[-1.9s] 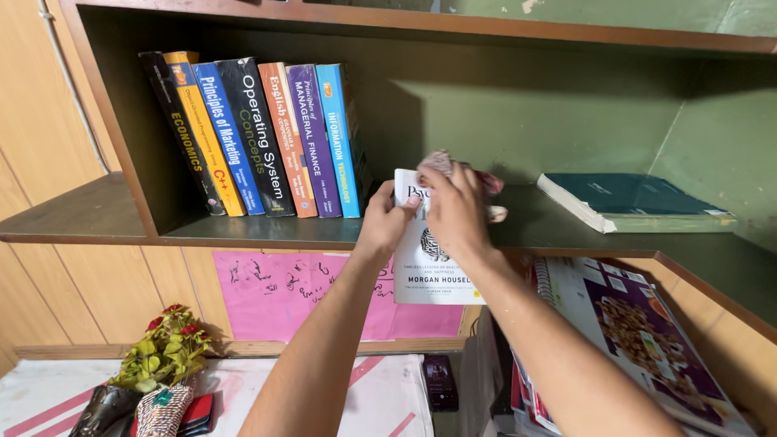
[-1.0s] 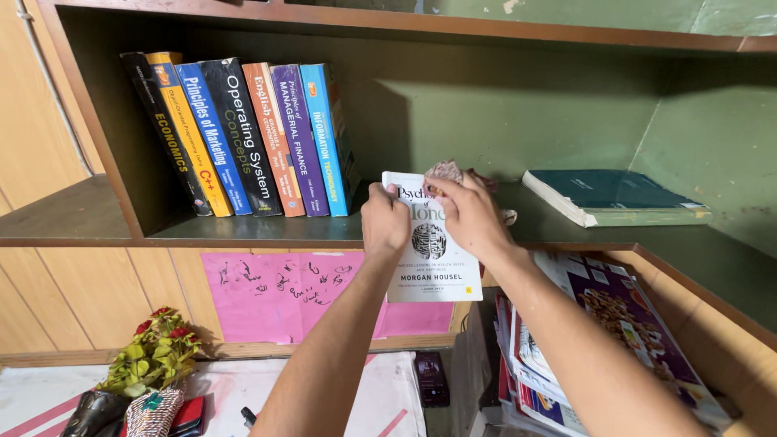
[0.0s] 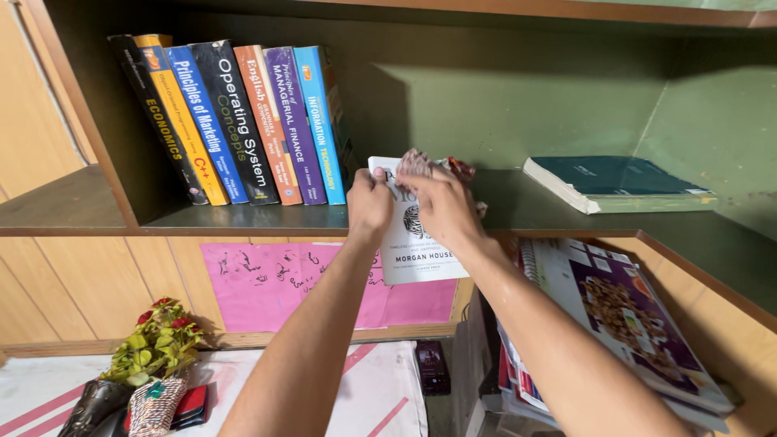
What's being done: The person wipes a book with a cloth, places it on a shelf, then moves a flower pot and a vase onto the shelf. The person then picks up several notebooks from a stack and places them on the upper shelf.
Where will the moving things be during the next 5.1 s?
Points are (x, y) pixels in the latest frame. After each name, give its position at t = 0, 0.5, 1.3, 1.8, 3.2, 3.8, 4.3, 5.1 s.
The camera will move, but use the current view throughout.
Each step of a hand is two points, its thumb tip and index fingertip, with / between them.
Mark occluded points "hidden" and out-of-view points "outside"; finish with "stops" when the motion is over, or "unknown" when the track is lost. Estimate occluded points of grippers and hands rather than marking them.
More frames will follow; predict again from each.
white paperback book (The Psychology of Money): (415, 223) (420, 207) (420, 212) (424, 219) (397, 201) (410, 180) (460, 185) (416, 215)
patterned cloth rag: (435, 170) (419, 227) (417, 222) (436, 158) (461, 224) (514, 178) (528, 151) (479, 148)
left hand: (377, 169)/(378, 178) (373, 166)/(377, 175) (374, 168)/(376, 176) (377, 169)/(377, 177) (389, 175)/(363, 141) (396, 150)/(371, 128) (450, 156)/(410, 121) (388, 171)/(384, 178)
right hand: (422, 193)/(402, 179) (429, 266)/(403, 259) (416, 256)/(396, 245) (430, 178)/(422, 153) (451, 191)/(442, 191) (495, 174)/(507, 147) (505, 147)/(490, 131) (454, 158)/(469, 122)

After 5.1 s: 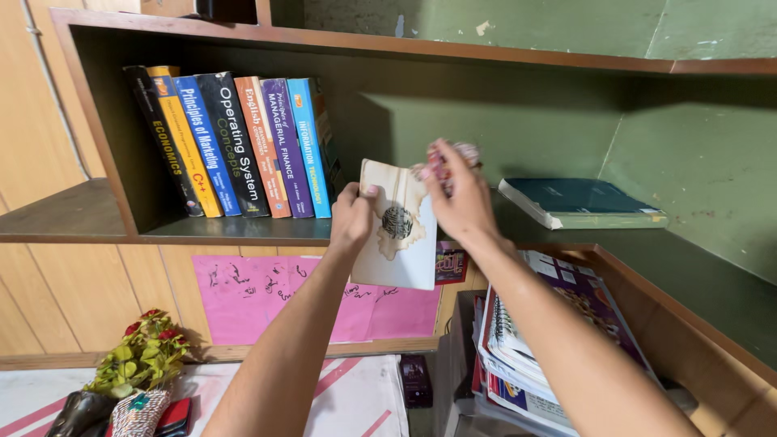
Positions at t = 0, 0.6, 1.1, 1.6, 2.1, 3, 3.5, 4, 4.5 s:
white paperback book (The Psychology of Money): (397, 225) (395, 218) (391, 230) (395, 222) (384, 222) (378, 218) (389, 213) (398, 220) (403, 215)
patterned cloth rag: (449, 165) (408, 221) (409, 177) (412, 207) (406, 177) (406, 187) (440, 203) (428, 183) (443, 187)
left hand: (371, 185)/(369, 192) (368, 185)/(369, 192) (368, 195)/(367, 201) (359, 181)/(367, 193) (350, 183)/(357, 190) (344, 184)/(352, 192) (351, 182)/(350, 192) (361, 185)/(358, 187) (365, 190)/(361, 184)
right hand: (427, 174)/(441, 143) (399, 252)/(381, 223) (389, 196)/(385, 171) (397, 245)/(384, 218) (379, 204)/(371, 177) (385, 211)/(372, 189) (427, 223)/(415, 194) (421, 187)/(415, 187) (431, 185)/(430, 192)

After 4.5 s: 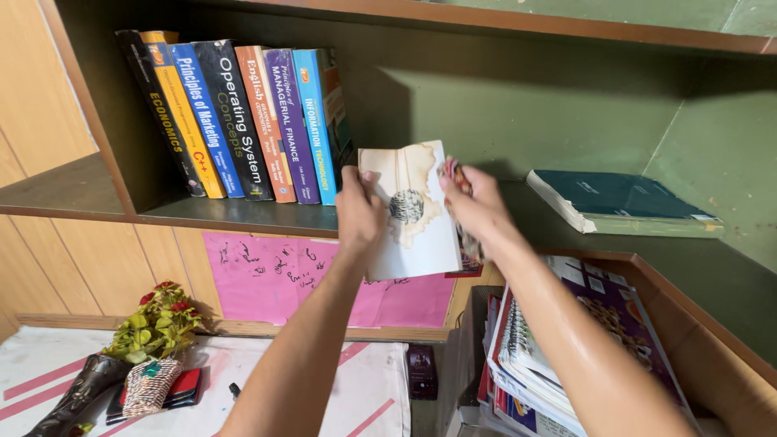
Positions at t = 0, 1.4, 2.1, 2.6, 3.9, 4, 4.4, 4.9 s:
white paperback book (The Psychology of Money): (409, 211) (400, 206) (395, 215) (396, 221) (399, 209) (400, 210) (413, 168) (406, 180)
patterned cloth rag: (456, 182) (465, 217) (401, 198) (423, 159) (412, 223) (421, 233) (454, 224) (452, 253)
left hand: (367, 182)/(363, 174) (353, 172)/(355, 185) (347, 173)/(358, 183) (350, 174)/(357, 185) (352, 170)/(358, 183) (351, 168)/(357, 179) (383, 143)/(403, 149) (370, 163)/(377, 186)
right hand: (442, 179)/(441, 186) (448, 223)/(457, 192) (385, 241)/(374, 222) (390, 173)/(388, 144) (402, 266)/(380, 251) (421, 276)/(394, 262) (430, 184)/(422, 196) (442, 194)/(424, 179)

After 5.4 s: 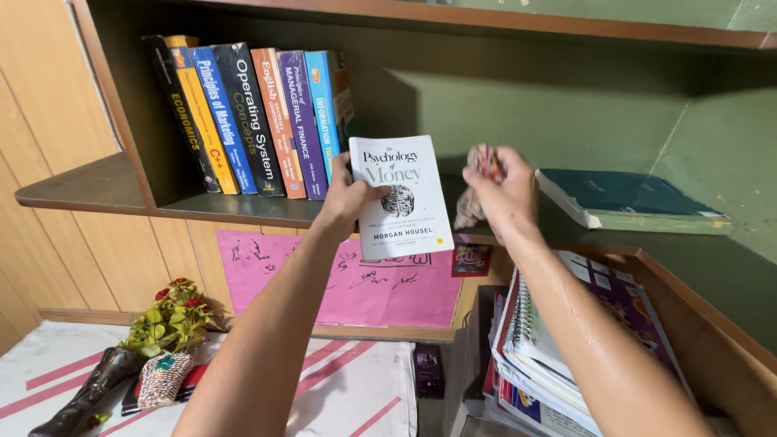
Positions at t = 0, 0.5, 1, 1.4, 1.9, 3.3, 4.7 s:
white paperback book (The Psychology of Money): (401, 198) (380, 213) (389, 208) (385, 211) (391, 213) (578, 159) outside
patterned cloth rag: (481, 180) (373, 166) (412, 180) (390, 195) (479, 181) (413, 188) (413, 188)
left hand: (385, 189)/(362, 157) (354, 185)/(349, 161) (348, 189)/(351, 168) (349, 188)/(347, 167) (351, 194)/(348, 173) (546, 163)/(567, 133) outside
right hand: (468, 171)/(479, 156) (360, 187)/(356, 172) (404, 191)/(403, 179) (373, 227)/(369, 210) (468, 190)/(462, 171) (626, 139)/(626, 134) outside

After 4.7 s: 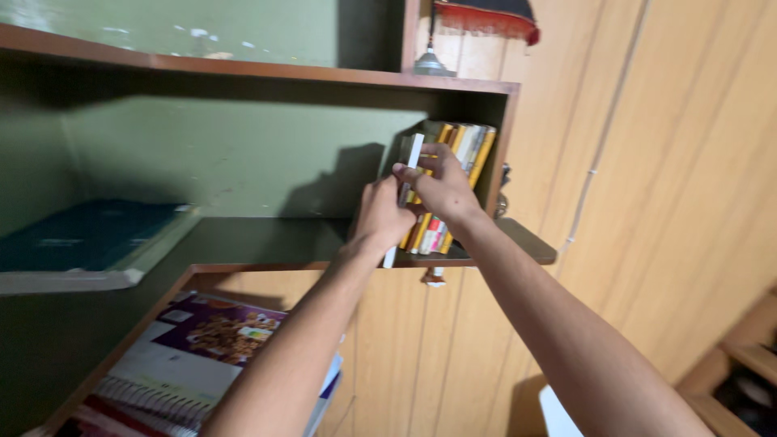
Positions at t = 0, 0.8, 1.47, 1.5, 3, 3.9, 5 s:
white paperback book (The Psychology of Money): (404, 194) (403, 195) (403, 182) (403, 181) (407, 213) hidden hidden
left hand: (410, 204)/(408, 184) (395, 235)/(397, 202) (405, 221)/(393, 210) (405, 222)/(393, 210) (307, 143)/(272, 163) outside unknown
right hand: (398, 167)/(420, 150) (414, 195)/(420, 141) (420, 179)/(429, 144) (420, 179)/(429, 144) (364, 107)/(389, 145) outside outside

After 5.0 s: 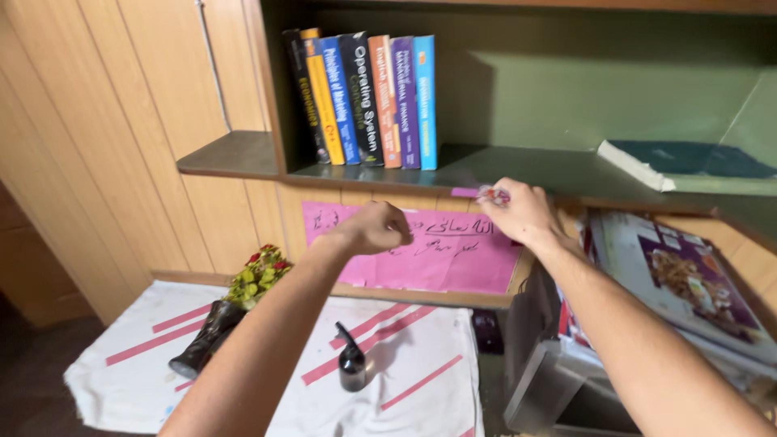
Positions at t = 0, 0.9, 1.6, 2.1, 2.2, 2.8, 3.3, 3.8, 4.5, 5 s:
patterned cloth rag: (494, 195) (269, 307) (277, 313) (274, 334) (277, 335) (284, 327) (268, 317) (202, 280) (103, 150) (91, 120)
woven flower pot with red flowers: (257, 282) (257, 282) (253, 300) (262, 312) (263, 314) (266, 315) (244, 299) (150, 262) (9, 126) (1, 88)
left hand: (402, 238)/(408, 240) (193, 307)/(195, 302) (232, 312)/(228, 304) (244, 327)/(235, 321) (251, 333)/(240, 323) (272, 346)/(241, 333) (247, 336)/(225, 307) (153, 275)/(171, 269) (11, 149)/outside outside/(15, 119)
right hand: (482, 206)/(491, 200) (269, 284)/(287, 300) (271, 304)/(290, 294) (268, 326)/(280, 329) (271, 325)/(281, 330) (281, 314)/(289, 315) (263, 301)/(265, 295) (186, 253)/(182, 249) (85, 162)/(96, 152) (80, 129)/(69, 115)

